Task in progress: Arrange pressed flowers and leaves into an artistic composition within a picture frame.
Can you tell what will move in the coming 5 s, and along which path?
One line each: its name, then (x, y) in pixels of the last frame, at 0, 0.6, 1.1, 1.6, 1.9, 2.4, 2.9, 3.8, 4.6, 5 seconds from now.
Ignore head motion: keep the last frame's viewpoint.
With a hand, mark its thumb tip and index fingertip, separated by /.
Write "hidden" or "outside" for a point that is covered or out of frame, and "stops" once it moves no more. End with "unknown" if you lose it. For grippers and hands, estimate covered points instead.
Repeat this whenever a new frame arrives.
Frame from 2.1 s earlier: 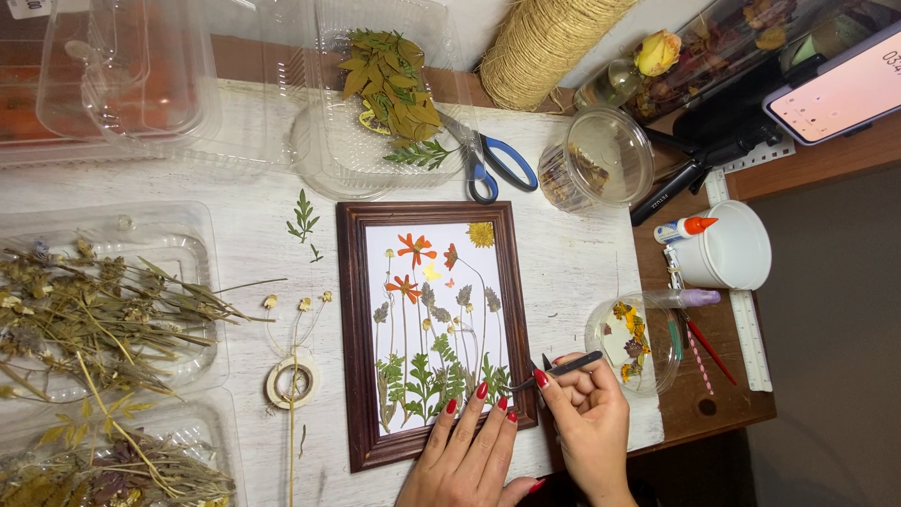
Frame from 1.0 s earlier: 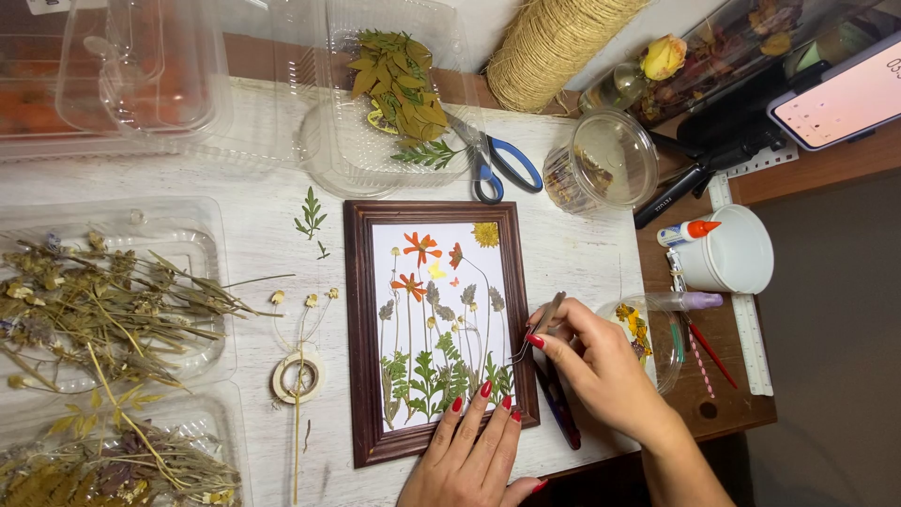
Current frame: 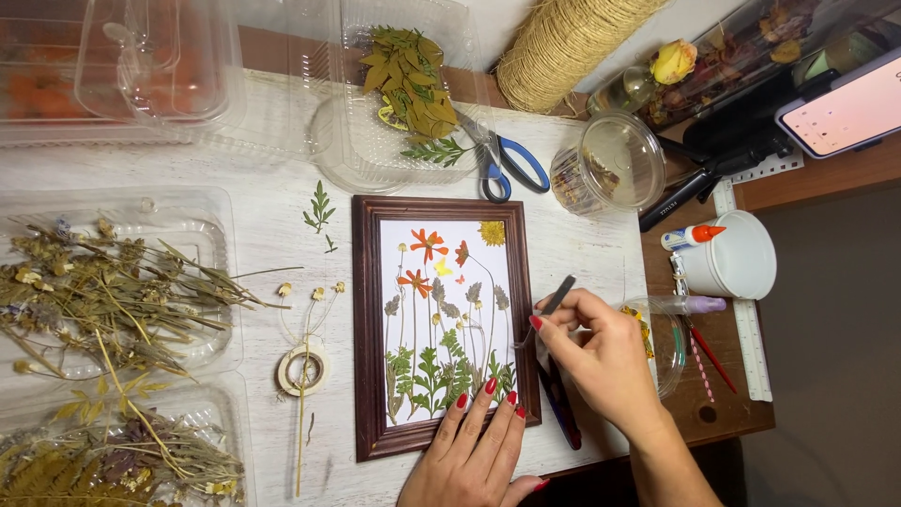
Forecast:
dark metal tweezers: (548, 308) (518, 323) (514, 317) (516, 320) (523, 319) (555, 305) (580, 307) (525, 305) (515, 310) (518, 310)
small green leaf sprig: (503, 373) (503, 373) (505, 375) (507, 375) (511, 375) (535, 370) (546, 366) (496, 365) stops
left hand: (540, 487)/(512, 419) (541, 488)/(512, 418) (542, 492)/(514, 422) (545, 495)/(516, 423) (543, 494)/(512, 424) (503, 453)/(490, 429) (489, 446)/(483, 425) (516, 464)/(514, 403) stops
right hand: (543, 324)/(544, 312) (524, 340)/(525, 333) (518, 335)/(518, 328) (518, 338)/(520, 331) (523, 335)/(527, 332) (555, 324)/(559, 325) (577, 322)/(572, 318) (523, 317)/(516, 315) (513, 321)/(519, 326) (512, 323)/(519, 328)

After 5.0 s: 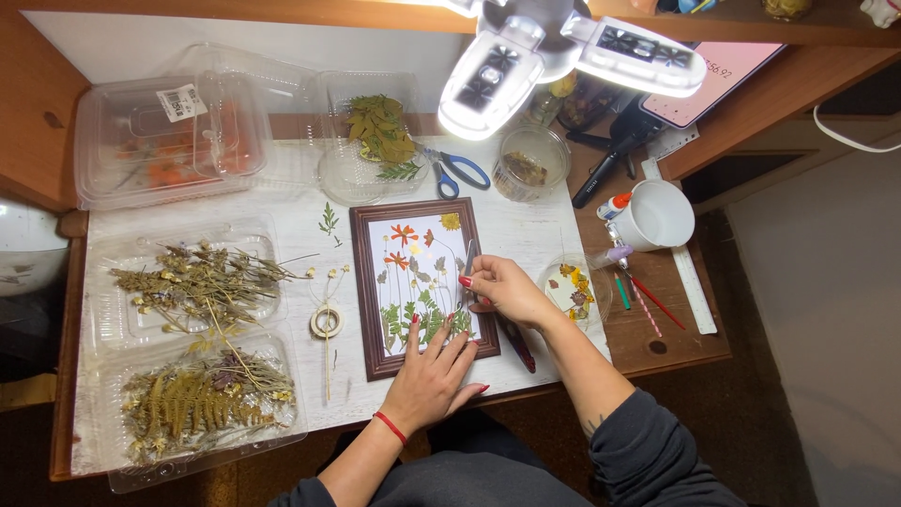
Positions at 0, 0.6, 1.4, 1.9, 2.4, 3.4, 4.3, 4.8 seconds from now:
dark metal tweezers: (467, 272) (473, 270) (506, 276) (504, 272) (511, 277) (502, 263) (474, 271) (471, 273)
small green leaf sprig: (459, 320) (461, 318) (490, 319) (488, 314) (496, 320) (482, 303) (462, 318) (462, 320)
left hand: (483, 386)/(472, 342) (483, 388)/(472, 344) (480, 382)/(475, 339) (473, 371)/(466, 349) (466, 372)/(466, 339) (483, 385)/(473, 345) (520, 403)/(490, 379) (517, 404)/(490, 379)
right hand: (464, 282)/(471, 285) (469, 280)/(472, 284) (504, 285)/(499, 284) (503, 282)/(501, 278) (510, 288)/(509, 285) (499, 273)/(499, 276) (475, 281)/(469, 282) (470, 285)/(472, 287)

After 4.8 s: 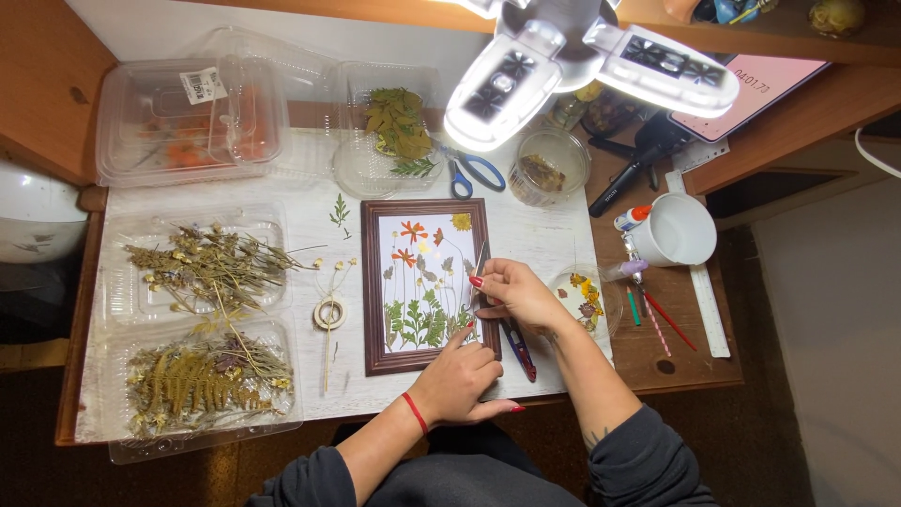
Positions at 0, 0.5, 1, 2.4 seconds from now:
dark metal tweezers: (479, 270) (481, 273) (483, 274) (514, 282)
small green leaf sprig: (466, 317) (466, 319) (469, 319) (497, 325)
left hand: (513, 407)/(489, 379) (513, 409)/(490, 383) (458, 336)/(471, 353) (420, 298)/(446, 327)
right hand: (477, 283)/(478, 285) (480, 282)/(482, 287) (483, 283)/(482, 286) (512, 293)/(507, 293)

